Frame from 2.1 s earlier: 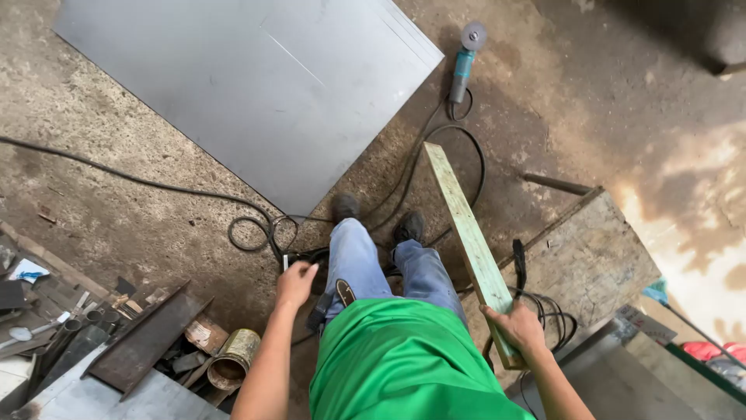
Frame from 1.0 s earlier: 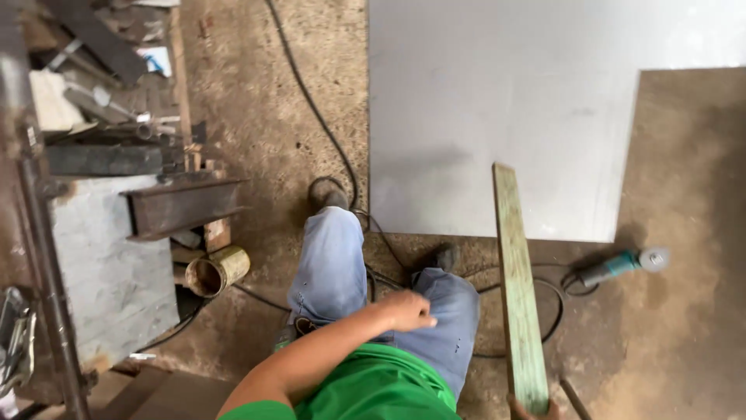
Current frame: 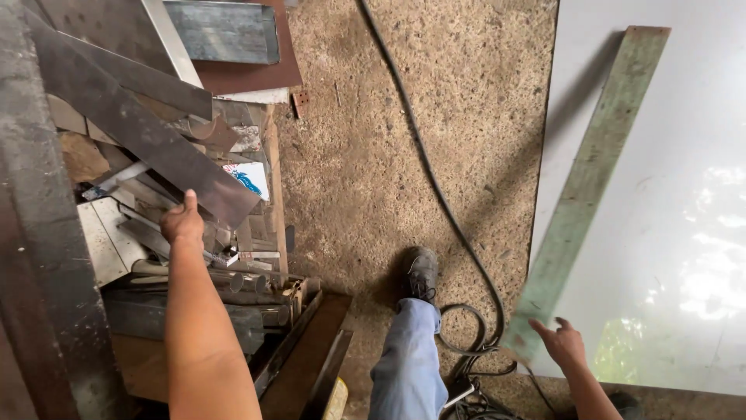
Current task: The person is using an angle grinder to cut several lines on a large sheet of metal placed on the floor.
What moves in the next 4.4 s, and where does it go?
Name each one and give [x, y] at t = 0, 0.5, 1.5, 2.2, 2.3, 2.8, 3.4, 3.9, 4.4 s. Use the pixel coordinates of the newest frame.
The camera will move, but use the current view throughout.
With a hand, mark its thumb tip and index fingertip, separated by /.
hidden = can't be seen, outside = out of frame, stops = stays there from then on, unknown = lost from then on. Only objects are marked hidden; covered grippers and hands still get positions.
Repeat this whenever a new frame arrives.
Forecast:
green wooden plank: [585, 187] [563, 176] stops
dark flat metal strip: [134, 126] [142, 134] outside outside outside outside outside outside outside
left hand: [190, 193]/[190, 209] [177, 172]/[191, 174] outside [679, 293]/[734, 269] [676, 296]/[729, 272] [686, 298]/[732, 280] [688, 301]/[736, 285] stops
right hand: [534, 321]/[563, 322] [601, 397]/[598, 400] outside [678, 379]/[701, 382] [669, 376]/[702, 377] [666, 379]/[695, 383] [671, 383]/[701, 388] stops

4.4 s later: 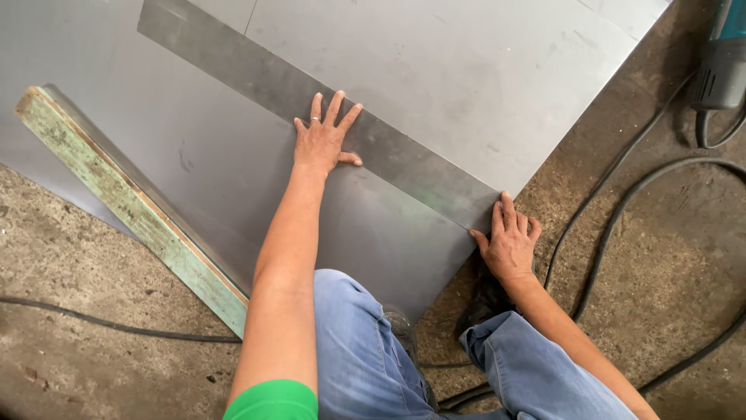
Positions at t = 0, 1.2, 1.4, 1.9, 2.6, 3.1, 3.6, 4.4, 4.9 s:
dark flat metal strip: [309, 105] [301, 89] [306, 85] [293, 96] [290, 76] [277, 84] [287, 110] [287, 110] [300, 101]
teal angle grinder: [727, 47] [727, 47] [727, 47] [727, 47] outside [725, 18] [586, 149] [580, 152] [578, 199]
left hand: [357, 165]/[359, 103] [360, 163]/[363, 100] [361, 163]/[363, 100] [359, 165]/[359, 102] [358, 160]/[358, 96] [361, 160]/[351, 95] [612, 271]/[590, 233] [535, 223]/[504, 178] [344, 154]/[316, 93]
right hand: [473, 232]/[500, 202] [474, 229]/[501, 200] [475, 229]/[502, 199] [476, 221]/[493, 193] [657, 89]/[700, 79] [697, 76]/[710, 59] [694, 176]/[630, 153] [716, 111]/[619, 132] [635, 168]/[625, 200]

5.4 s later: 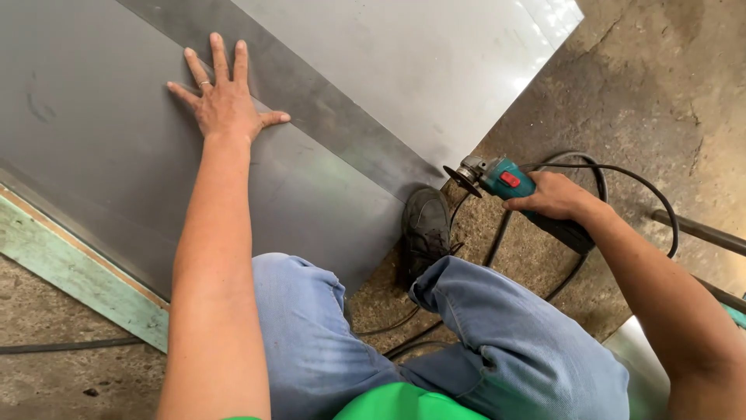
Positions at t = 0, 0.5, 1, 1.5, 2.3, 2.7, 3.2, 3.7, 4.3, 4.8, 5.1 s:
dark flat metal strip: [262, 68] [262, 67] [261, 67] [257, 60] [240, 59] [229, 55] [223, 56] [223, 54] [234, 55] [246, 54] [248, 53]
teal angle grinder: [519, 192] [516, 194] [511, 193] [492, 176] [384, 87] [300, 21] outside outside [326, 42] [445, 137] [487, 175]
right hand: [507, 207]/[524, 191] [506, 178]/[526, 195] [502, 181]/[525, 196] [485, 165]/[505, 172] [381, 70]/[411, 89] outside/[340, 26] outside outside [325, 22]/[362, 43] [442, 124]/[471, 138] [482, 160]/[507, 168]

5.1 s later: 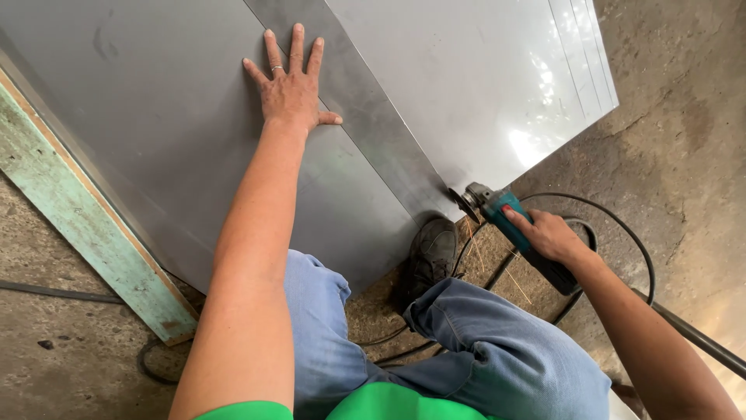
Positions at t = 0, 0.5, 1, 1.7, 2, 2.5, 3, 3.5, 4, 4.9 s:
dark flat metal strip: [329, 58] [328, 56] [323, 55] [319, 61] [321, 57] [314, 32] [337, 80] [337, 80] [340, 106] [364, 138]
teal angle grinder: [513, 228] [508, 216] [440, 109] outside outside [567, 271] [542, 275] [529, 280] [538, 297] [543, 310]
left hand: [338, 126]/[317, 37] [337, 125]/[317, 37] [333, 128]/[313, 40] [333, 133]/[312, 46] [332, 132]/[316, 45] [345, 129]/[327, 41] [343, 177]/[334, 141] [380, 221]/[379, 194] [392, 216]/[426, 180] [393, 209]/[387, 222]
right hand: [509, 212]/[526, 224] [503, 203]/[518, 219] [438, 92]/[455, 112] outside outside [563, 280]/[540, 266] [541, 274]/[524, 259] [517, 271]/[505, 264] [525, 287]/[519, 284] [434, 226]/[452, 215]

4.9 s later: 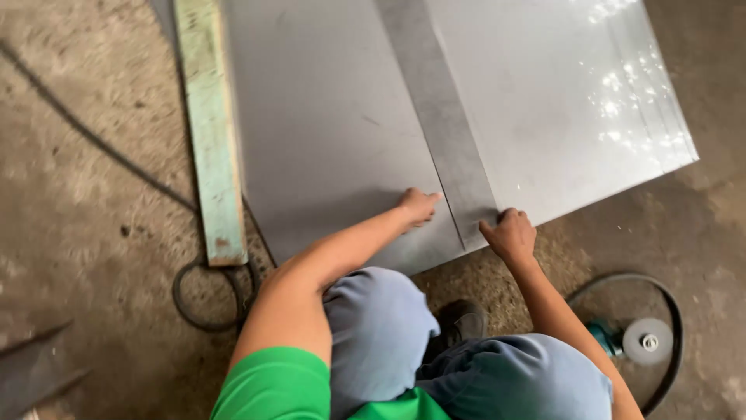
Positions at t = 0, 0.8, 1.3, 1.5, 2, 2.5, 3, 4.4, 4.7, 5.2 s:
green wooden plank: [207, 99] [207, 99] [207, 99] [207, 99] [223, 88] [386, 105] [551, 181] [660, 279] [642, 262] [493, 275]
dark flat metal strip: [431, 93] [125, 173] [15, 262] [33, 267] [83, 286] stops
large grey metal sheet: [425, 87] [425, 87] [425, 87] [425, 87] [425, 87] [425, 87] [425, 87] [410, 129] [408, 137] [416, 143]
left hand: [441, 197]/[432, 211] [140, 275]/[166, 292] [37, 380]/[62, 405] [92, 330]/[85, 365] [278, 193]/[240, 195] [410, 255]/[395, 240] [307, 170]/[286, 170] [425, 246]/[446, 259] [423, 252]/[449, 263] [428, 254]/[454, 263]
right hand: [479, 223]/[500, 221] [474, 237]/[477, 240] [485, 245]/[492, 247] [487, 256]/[492, 256] [457, 235]/[462, 240] [456, 233]/[465, 231] [513, 294]/[519, 307] [555, 417]/outside [544, 419]/[540, 419] [514, 357]/[517, 348]

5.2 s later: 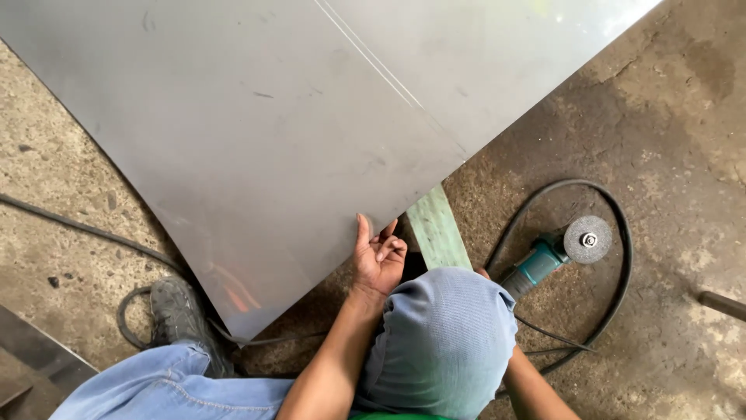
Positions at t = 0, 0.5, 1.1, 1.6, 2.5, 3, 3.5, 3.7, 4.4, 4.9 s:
green wooden plank: [434, 219] [419, 234] [438, 221] [434, 222] [434, 233] stops
teal angle grinder: [540, 262] [540, 262] [540, 262] [540, 262] [554, 250] [646, 77] [550, 24] [541, 25] [536, 128] [514, 155]
large grey metal sheet: [303, 105] [316, 106] [325, 119] outside stops
left hand: [356, 215]/[385, 216] [362, 207]/[390, 204] [381, 208]/[397, 207] [404, 225]/[424, 240] [478, 208]/[463, 210] [544, 205]/[567, 158] [535, 138]/[546, 110] [533, 145]/[545, 115] [366, 152]/[319, 98] [375, 164]/[322, 100]
right hand: [468, 291]/[472, 282] [458, 301]/[464, 291] [428, 200]/[446, 205] [447, 225]/[463, 207] [531, 254]/[538, 262] [685, 82]/[637, 64] outside outside/[560, 2] [521, 159]/[547, 142] [516, 190]/[541, 166]

